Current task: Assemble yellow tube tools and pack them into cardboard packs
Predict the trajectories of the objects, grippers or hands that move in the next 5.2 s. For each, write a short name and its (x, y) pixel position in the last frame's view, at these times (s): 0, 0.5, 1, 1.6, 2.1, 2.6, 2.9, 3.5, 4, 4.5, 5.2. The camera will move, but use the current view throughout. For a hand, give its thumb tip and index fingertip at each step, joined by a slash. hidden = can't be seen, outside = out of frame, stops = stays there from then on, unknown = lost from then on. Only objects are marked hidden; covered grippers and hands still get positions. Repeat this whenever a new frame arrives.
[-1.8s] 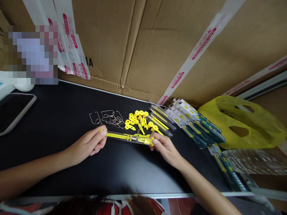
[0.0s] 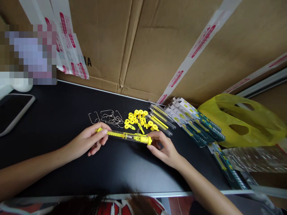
small yellow end cap: hidden hidden hidden (148, 136) (148, 136) (148, 136) (148, 136) (152, 136) (157, 137) (152, 140) (151, 142)
left hand: (108, 130)/(109, 133) (109, 133)/(110, 133) (109, 135)/(111, 131) (109, 137)/(112, 133) (109, 138)/(112, 133) (109, 138)/(111, 133) (109, 137)/(110, 133) (108, 132)/(109, 129) stops
right hand: (147, 146)/(148, 139) (148, 146)/(148, 138) (148, 146)/(148, 140) (148, 148)/(147, 140) (148, 149)/(147, 141) (147, 149)/(146, 141) (146, 149)/(146, 141) (153, 136)/(150, 133) (156, 139)/(158, 136) (151, 144)/(153, 139) (151, 144)/(151, 140)

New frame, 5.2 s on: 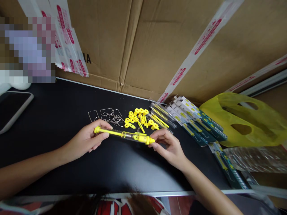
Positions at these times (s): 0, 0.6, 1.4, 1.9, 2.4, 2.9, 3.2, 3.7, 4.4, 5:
right hand: (152, 144)/(152, 139) (149, 144)/(151, 140) (150, 143)/(150, 149) (149, 144)/(150, 148) (149, 146)/(149, 143) (149, 146)/(149, 142) (149, 143)/(150, 146) (150, 143)/(150, 146) (149, 147)/(150, 142) (149, 146)/(149, 144)

